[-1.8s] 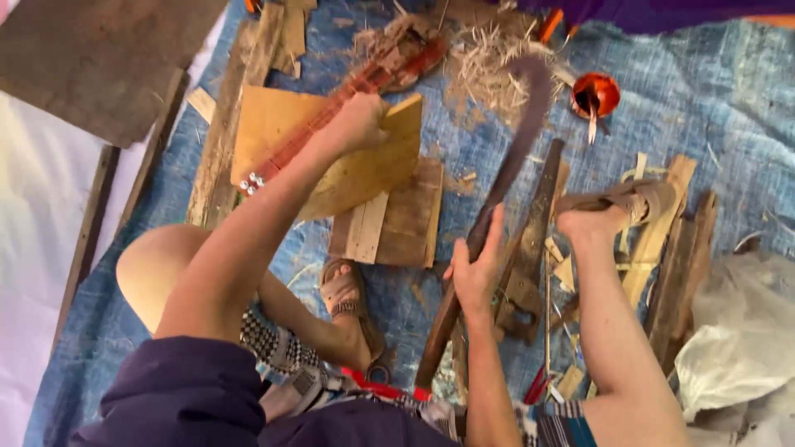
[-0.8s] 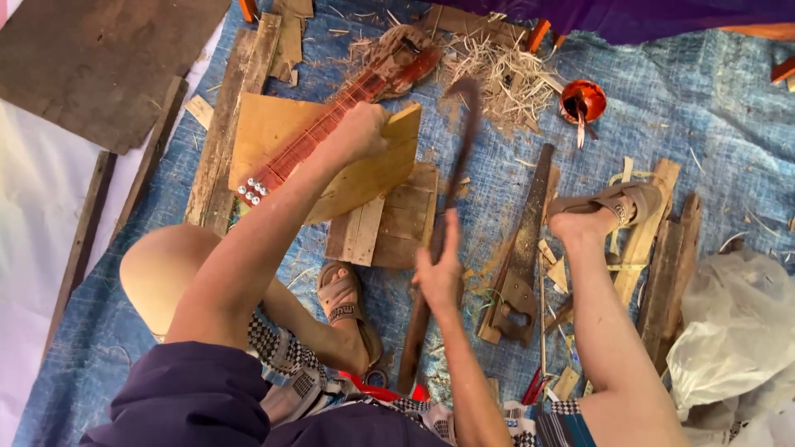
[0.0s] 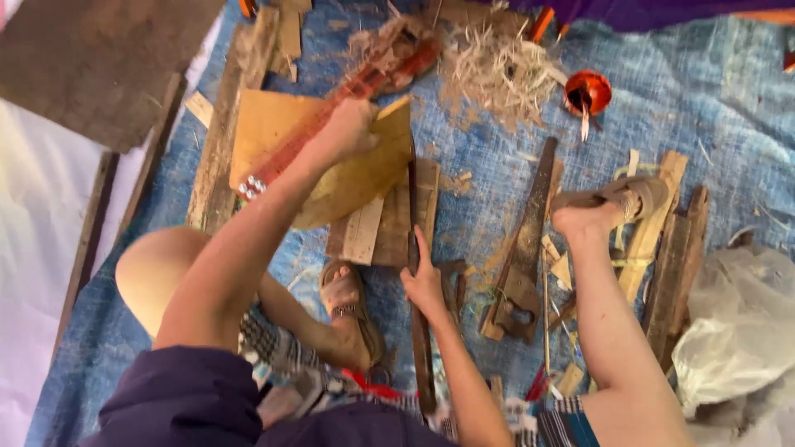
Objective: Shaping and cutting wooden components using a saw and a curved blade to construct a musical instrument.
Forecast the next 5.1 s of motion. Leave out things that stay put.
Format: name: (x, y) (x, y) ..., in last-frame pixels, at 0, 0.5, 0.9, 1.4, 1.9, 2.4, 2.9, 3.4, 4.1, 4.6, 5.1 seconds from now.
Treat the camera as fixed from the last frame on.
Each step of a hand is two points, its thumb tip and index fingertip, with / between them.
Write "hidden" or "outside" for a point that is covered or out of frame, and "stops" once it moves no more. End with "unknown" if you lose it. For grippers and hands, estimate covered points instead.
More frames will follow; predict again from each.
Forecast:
long-handled curved billhook blade: (415, 255) (426, 247) (420, 250) (451, 241) (503, 229) (507, 215) (430, 239) (418, 262) (481, 256) (474, 259) (475, 259)
rounded yellow wooden board: (360, 168) (360, 160) (375, 164) (381, 166) (373, 167) (361, 164) (377, 156) (378, 160) (360, 229) stops
left hand: (379, 142)/(374, 130) (379, 143)/(373, 130) (399, 146)/(395, 138) (400, 144)/(394, 135) (397, 142)/(390, 132) (383, 141)/(377, 128) (403, 141)/(396, 133) (401, 137)/(394, 127) (391, 274)/(406, 253) (400, 304)/(408, 257) (379, 274)/(401, 248)
right hand: (405, 269)/(419, 227) (421, 256)/(446, 215) (408, 267)/(427, 226) (435, 257)/(470, 224) (453, 252)/(497, 222) (459, 248)/(507, 209) (419, 262)/(439, 220) (409, 277)/(422, 232) (465, 270)/(495, 239) (455, 280)/(477, 263) (463, 267)/(475, 263)

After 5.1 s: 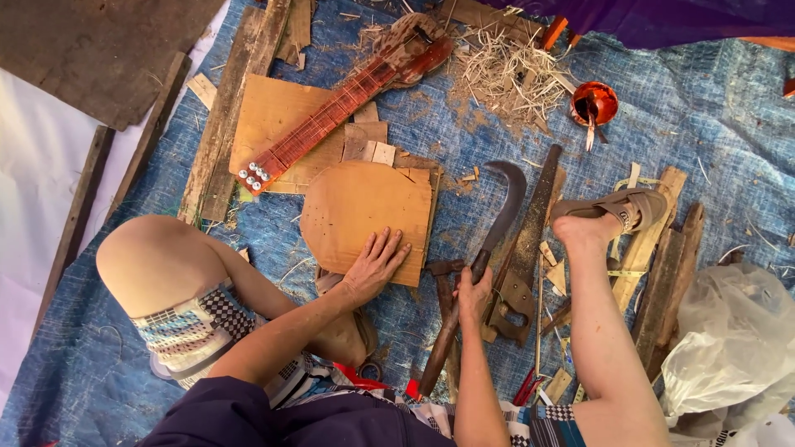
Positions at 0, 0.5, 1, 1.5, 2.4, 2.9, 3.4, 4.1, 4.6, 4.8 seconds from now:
long-handled curved billhook blade: (481, 261) (460, 261) (453, 261) (446, 259) (485, 219) (502, 220) (510, 216) (508, 228) (485, 222) (421, 260)
rounded yellow wooden board: (366, 220) (366, 218) (366, 215) (366, 207) (381, 155) (377, 153) (374, 148) (373, 160) (373, 153) (372, 154)
left hand: (385, 269)/(409, 245) (388, 268)/(410, 239) (390, 266)/(410, 235) (393, 242)/(414, 223) (406, 138)/(400, 127) (399, 134)/(394, 125) (396, 136)/(388, 126) stops
right hand: (469, 268)/(480, 265) (448, 269)/(455, 265) (441, 271)/(448, 270) (434, 271)/(446, 262) (459, 235)/(491, 205) (473, 235)/(511, 205) (475, 233)/(519, 203) (472, 242)/(519, 216) (458, 244)/(496, 210) (422, 254)/(443, 220)

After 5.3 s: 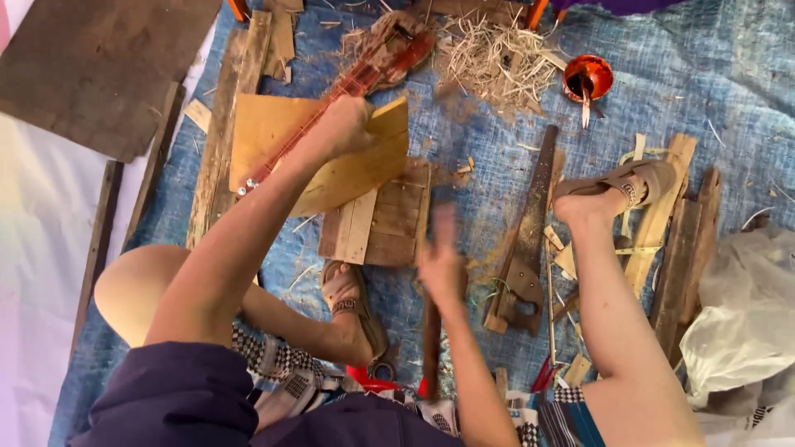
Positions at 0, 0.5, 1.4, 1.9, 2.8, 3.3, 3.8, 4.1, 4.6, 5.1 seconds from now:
long-handled curved billhook blade: (441, 230) (429, 243) (420, 257) (456, 240) (424, 249) (416, 251) (425, 248) (426, 253) (442, 253) (542, 227)
rounded yellow wooden board: (354, 159) (361, 170) (354, 173) (363, 164) (363, 163) (362, 159) (372, 163) (373, 161) (376, 164) (377, 168)
left hand: (370, 144)/(361, 136) (382, 146)/(375, 137) (371, 145)/(363, 134) (385, 138)/(376, 128) (386, 146)/(377, 138) (384, 142)/(378, 133) (395, 146)/(391, 141) stops
right hand: (434, 244)/(463, 209) (419, 260)/(436, 219) (411, 262)/(423, 220) (442, 254)/(469, 210) (413, 263)/(429, 220) (418, 256)/(433, 218) (412, 260)/(428, 224) (417, 262)/(432, 227) (427, 263)/(443, 220) (483, 239)/(541, 213)

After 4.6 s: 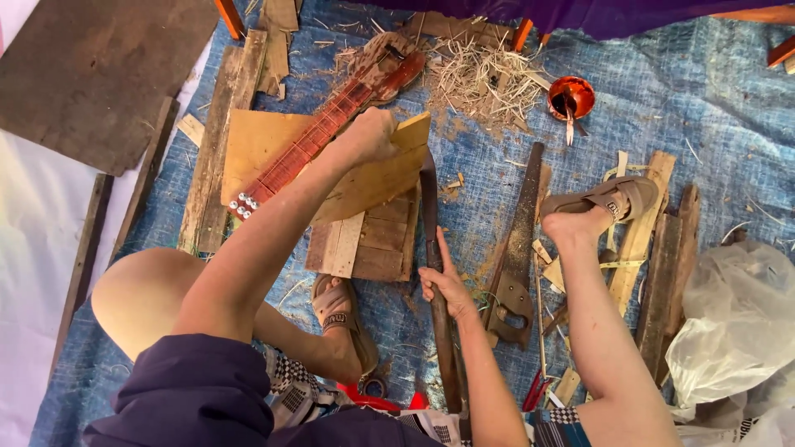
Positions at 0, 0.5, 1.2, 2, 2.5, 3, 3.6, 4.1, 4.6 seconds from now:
long-handled curved billhook blade: (434, 258) (532, 234) (572, 220) (410, 259) (565, 236) (427, 256) (476, 229) (428, 274) (475, 269)
rounded yellow wooden board: (370, 169) (371, 173) (373, 172) (374, 163) (374, 170) (362, 177) (372, 175) (373, 184) (367, 204)
left hand: (395, 151)/(387, 143) (395, 152)/(390, 143) (395, 151)/(391, 143) (398, 152)/(392, 143) (393, 151)/(390, 141) (385, 154)/(380, 145) (393, 155)/(388, 147) (410, 181)/(408, 169) (362, 258)/(376, 242)
right hand: (419, 268)/(436, 226) (475, 245)/(531, 220) (496, 240)/(559, 213) (420, 258)/(442, 222) (500, 239)/(566, 223) (412, 271)/(433, 233) (451, 249)/(493, 205) (418, 278)/(434, 238) (457, 274)/(483, 244)

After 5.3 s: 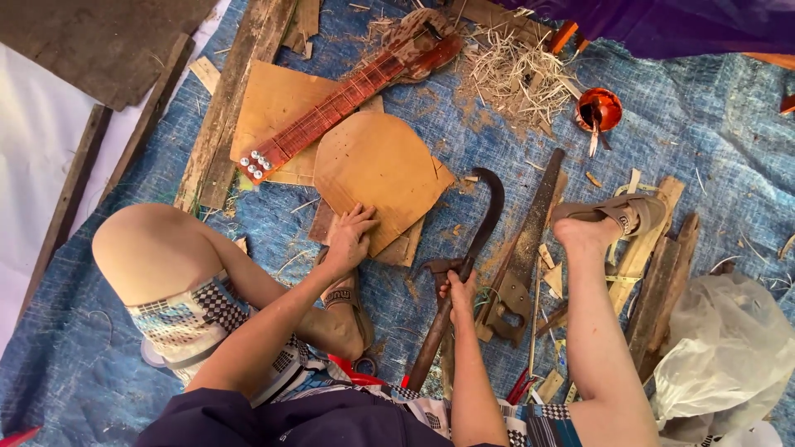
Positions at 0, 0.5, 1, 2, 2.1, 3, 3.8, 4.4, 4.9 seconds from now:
long-handled curved billhook blade: (467, 264) (467, 267) (467, 271) (460, 268) (457, 268) (464, 262) (469, 295) stops
rounded yellow wooden board: (379, 180) (381, 182) (377, 182) (375, 182) (374, 183) (369, 182) (380, 199) (395, 184) (377, 189)
left hand: (364, 238)/(379, 223) (366, 233)/(374, 218) (386, 257)/(380, 216) (352, 203)/(299, 182) (339, 192)/(298, 179) (366, 225)/(337, 187) (313, 182)/(322, 180) (387, 200)/(353, 138) (385, 245)/(396, 236)
right hand: (452, 271)/(457, 270) (452, 273)/(457, 273) (451, 273)/(456, 275) (449, 269)/(459, 276) (451, 270)/(464, 272) (459, 261)/(470, 265) (461, 218)/(460, 195) (449, 205)/(461, 204) (445, 225)/(464, 191)

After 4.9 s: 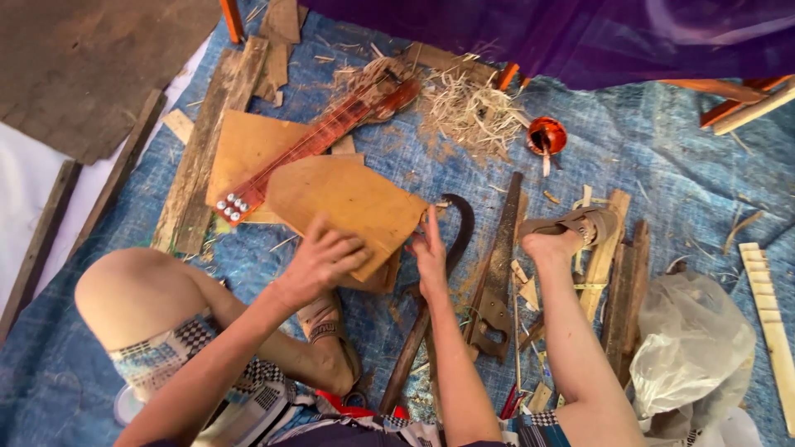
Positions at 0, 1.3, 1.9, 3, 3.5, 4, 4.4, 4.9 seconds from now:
long-handled curved billhook blade: (429, 302) (435, 260) (416, 258) (492, 239) (488, 240) (414, 256) (395, 264) (423, 258)
rounded yellow wooden board: (345, 209) (328, 176) (358, 175) (351, 177) (337, 178) (338, 177) stops
left hand: (355, 259)/(365, 251) (363, 155)/(352, 146) (392, 145)/(389, 137) (380, 147)/(378, 139) (366, 142)/(364, 134) (366, 137)/(360, 130) (372, 145)/(372, 139) (375, 142)/(371, 134)
right hand: (413, 240)/(428, 207) (420, 271)/(440, 251) (397, 265)/(413, 238) (447, 246)/(481, 226) (448, 244)/(482, 222) (394, 257)/(409, 226) (377, 269)/(391, 236) (408, 255)/(432, 227)

